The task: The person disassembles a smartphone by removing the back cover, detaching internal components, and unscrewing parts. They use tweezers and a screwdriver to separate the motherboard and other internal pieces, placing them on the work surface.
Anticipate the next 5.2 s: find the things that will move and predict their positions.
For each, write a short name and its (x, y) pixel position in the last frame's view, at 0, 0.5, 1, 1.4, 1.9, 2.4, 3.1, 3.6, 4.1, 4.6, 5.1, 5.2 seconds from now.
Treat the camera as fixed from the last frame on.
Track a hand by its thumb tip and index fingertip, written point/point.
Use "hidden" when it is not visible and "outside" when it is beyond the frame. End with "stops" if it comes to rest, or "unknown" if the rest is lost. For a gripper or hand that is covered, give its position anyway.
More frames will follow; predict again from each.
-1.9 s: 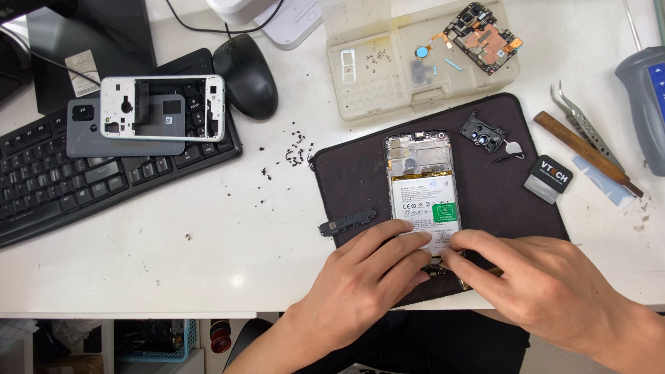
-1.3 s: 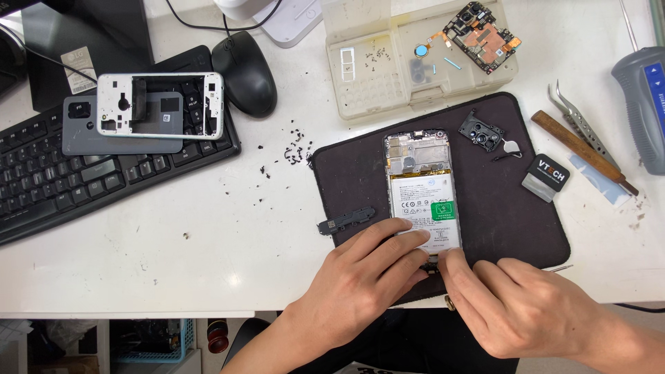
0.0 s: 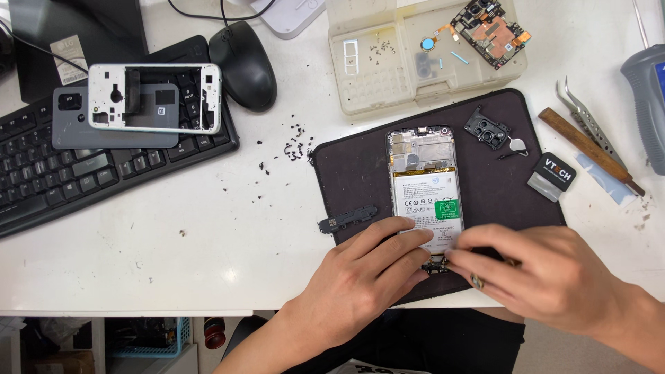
precision screwdriver with gold end cap: (488, 274) (479, 284) (469, 294) (465, 295) hidden hidden hidden (471, 289) (483, 283) (467, 285) (450, 295) (450, 295)
left hand: (423, 283)/(424, 255) (422, 282)/(424, 255) (423, 282)/(424, 255) (422, 282)/(424, 256) (421, 282)/(424, 253) (423, 282)/(423, 256) (396, 287)/(401, 270) (402, 284)/(410, 264) (409, 278)/(411, 259) (400, 279)/(410, 258) stops
right hand: (471, 279)/(457, 253) (466, 283)/(458, 263) (470, 285)/(455, 258) (471, 284)/(461, 262) (479, 289)/(474, 263) (479, 287)/(471, 262) (478, 290)/(473, 266) (480, 287)/(465, 263) (463, 276)/(464, 250) (466, 284)/(458, 256) (467, 271)/(463, 257) (468, 271)/(464, 257)

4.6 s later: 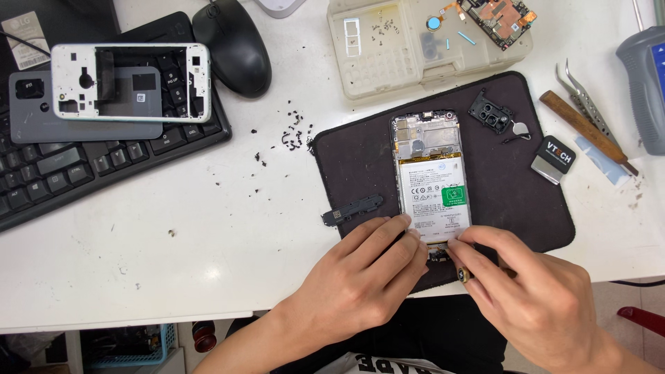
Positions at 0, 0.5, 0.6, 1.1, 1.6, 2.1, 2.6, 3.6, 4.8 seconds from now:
precision screwdriver with gold end cap: (470, 274) (453, 285) (452, 284) (462, 282) (501, 278) (496, 282) (497, 297) (464, 282) (503, 283)
small black charging port circuit board: (439, 253) (439, 253) (439, 253) (439, 253) (439, 253) (463, 255) (463, 259) (447, 256) (462, 257)
left hand: (408, 272)/(418, 251) (404, 273)/(419, 251) (404, 272)/(418, 252) (406, 272)/(417, 256) (436, 280)/(431, 252) (454, 277)/(446, 258) (435, 282)/(446, 263) stops
right hand: (468, 273)/(461, 245) (468, 260)/(465, 246) (469, 260)/(465, 246) (463, 259)/(465, 243) (478, 258)/(481, 240) (474, 268)/(479, 245) (478, 277)/(478, 259) (475, 274)/(463, 250) (484, 270)/(483, 248)

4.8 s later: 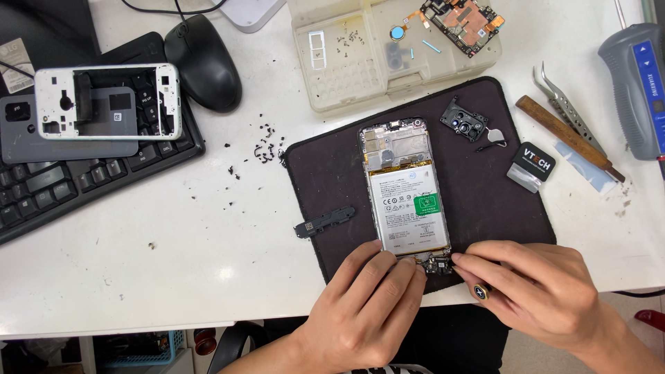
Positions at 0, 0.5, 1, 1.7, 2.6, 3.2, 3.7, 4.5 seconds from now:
precision screwdriver with gold end cap: (484, 291) (462, 273) (463, 276) (436, 294) (487, 288) (528, 283) (495, 245) (577, 203)
small black charging port circuit board: (437, 266) (435, 265) (431, 261) (428, 272) (410, 279) (397, 283) (378, 226) (511, 125)
left hand: (410, 291)/(416, 271) (411, 293)/(416, 274) (409, 298)/(411, 268) (411, 298)/(413, 277) (408, 301)/(408, 285) (368, 310)/(379, 292) (347, 258)/(354, 243) (479, 143)/(492, 128)
right hand: (467, 277)/(464, 255) (468, 277)/(448, 249) (448, 266)/(451, 246) (460, 271)/(447, 251) (451, 260)/(449, 251) (495, 257)/(494, 239) (483, 226)/(485, 212) (566, 198)/(583, 184)

